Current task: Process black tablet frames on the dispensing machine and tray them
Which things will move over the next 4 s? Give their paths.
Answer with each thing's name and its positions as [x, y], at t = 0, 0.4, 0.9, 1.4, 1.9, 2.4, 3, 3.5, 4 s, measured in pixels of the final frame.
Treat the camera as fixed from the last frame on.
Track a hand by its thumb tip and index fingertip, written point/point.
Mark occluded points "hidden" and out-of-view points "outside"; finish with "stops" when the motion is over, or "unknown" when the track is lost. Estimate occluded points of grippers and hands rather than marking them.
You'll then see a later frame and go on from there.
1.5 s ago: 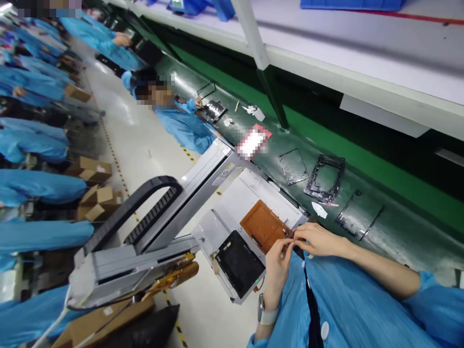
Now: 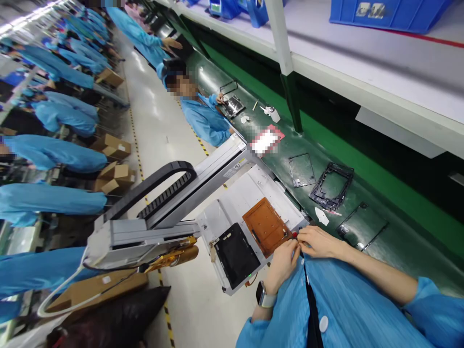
pale yellow tape strip: hidden [302, 242] [304, 245] [303, 233] [296, 224] [300, 224] [315, 238] [304, 230] [297, 224]
left hand: [300, 247]/[301, 253] [289, 235]/[291, 242] [288, 232]/[288, 234] [278, 230]/[278, 222] [298, 238]/[302, 239] [294, 245]/[298, 251] [294, 218]/[294, 219] [291, 221]/[292, 224] [288, 223]/[285, 223]
right hand: [301, 245]/[303, 249] [293, 236]/[298, 243] [289, 233]/[290, 239] [291, 229]/[289, 231] [292, 218]/[284, 215] [304, 211]/[295, 208] [295, 219]/[298, 225] [298, 221]/[294, 223] [303, 223]/[299, 222]

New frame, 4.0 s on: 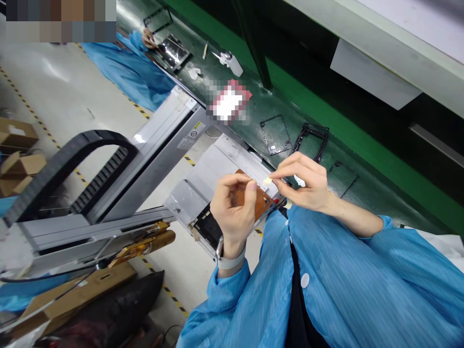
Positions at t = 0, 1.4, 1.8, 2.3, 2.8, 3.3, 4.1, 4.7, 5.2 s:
pale yellow tape strip: [267, 182] [265, 184] [269, 188] [268, 185] [279, 197] [277, 198] [285, 211] [276, 182] [270, 161]
left hand: [254, 182]/[254, 184] [267, 189]/[269, 190] [268, 189]/[269, 191] [280, 194]/[279, 191] [278, 202]/[279, 203] [275, 204]/[276, 202] [271, 213]/[272, 218] [281, 228]/[281, 237] [284, 231]/[285, 237]
right hand: [272, 180]/[268, 179] [273, 188]/[272, 191] [271, 187]/[275, 191] [272, 185]/[278, 191] [277, 196]/[277, 194] [277, 198]/[278, 204] [287, 210]/[285, 209] [268, 163]/[265, 164] [292, 163]/[291, 158]

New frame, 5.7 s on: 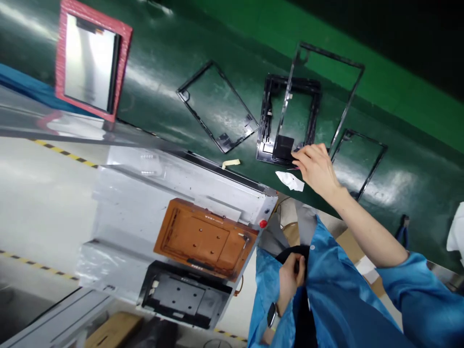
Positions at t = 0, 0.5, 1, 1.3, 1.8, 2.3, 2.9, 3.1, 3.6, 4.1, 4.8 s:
stack of black tablet frames: [289, 122] [289, 122] [289, 122] [289, 122] [299, 114] [314, 102] [351, 105] [363, 117] [382, 115] [306, 112] [298, 113]
black tablet frame: [319, 104] [348, 120] [357, 114] [312, 122] hidden hidden hidden hidden hidden hidden hidden
black tablet frame: hidden hidden hidden hidden hidden [288, 110] [296, 114] [297, 116] [302, 100] [92, 64] hidden
left hand: [302, 257]/[304, 265] [262, 151]/[250, 151] [265, 146]/[260, 150] [266, 149]/[263, 151] [273, 156]/[273, 158] [278, 146]/[273, 148] [268, 147]/[267, 146] [271, 146]/[270, 148] [262, 135]/[257, 137] outside/[1, 242] unknown
right hand: [294, 158]/[290, 157] [311, 170]/[308, 165] [313, 169]/[309, 163] [301, 173]/[288, 165] [305, 167]/[296, 158] [316, 161]/[304, 155] [339, 180]/[329, 171] [346, 185]/[338, 177] [356, 180]/[352, 172] [304, 153]/[301, 155] unknown

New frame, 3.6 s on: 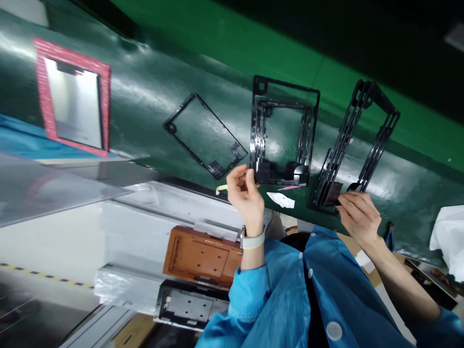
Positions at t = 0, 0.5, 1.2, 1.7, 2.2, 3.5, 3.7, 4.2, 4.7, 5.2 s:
stack of black tablet frames: [359, 147] [292, 133] [285, 133] stops
black tablet frame: [283, 131] [143, 182] hidden hidden hidden outside outside [205, 283] [217, 266] [182, 314]
left hand: [248, 170]/[244, 169] outside/[48, 333] unknown
right hand: [339, 202]/[333, 199] [292, 172]/[290, 173] unknown

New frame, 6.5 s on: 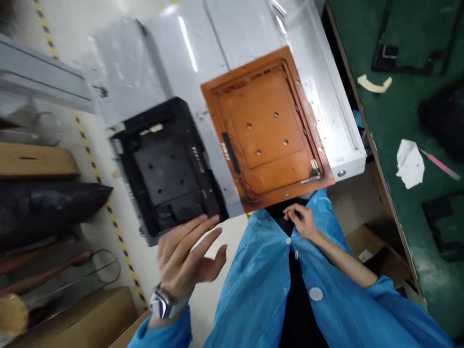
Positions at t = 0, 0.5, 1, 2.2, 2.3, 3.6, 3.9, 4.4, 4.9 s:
stack of black tablet frames: [446, 118] [446, 118] [446, 118] outside outside [290, 255] [286, 281] [337, 307] [356, 264]
black tablet frame: [168, 172] [175, 200] stops
left hand: [226, 239]/[229, 230] [215, 220]/[223, 222] [209, 222]/[219, 222] [212, 228]/[218, 226] [219, 231]/[226, 228] [239, 278]/[274, 247] [271, 304]/[281, 273] outside/[347, 301] [360, 321]/[361, 301]
right hand: [288, 212]/[283, 215] [311, 176]/[300, 187] [314, 225]/[305, 216] [455, 128]/outside outside [300, 284]/[292, 277] [292, 329]/[288, 317] unknown

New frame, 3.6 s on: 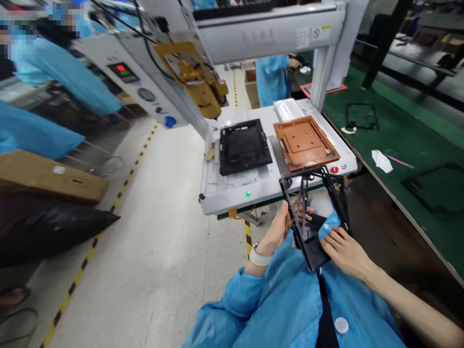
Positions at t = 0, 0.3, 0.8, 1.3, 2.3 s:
stack of black tablet frames: [315, 215] [317, 224] [365, 239] [374, 232] [373, 238]
left hand: [286, 200]/[303, 206] [310, 214]/[312, 214] [379, 246]/[367, 226] [397, 289]/[391, 270] [382, 300]/[386, 274]
right hand: [327, 244]/[318, 245] [328, 284]/[322, 262] unknown

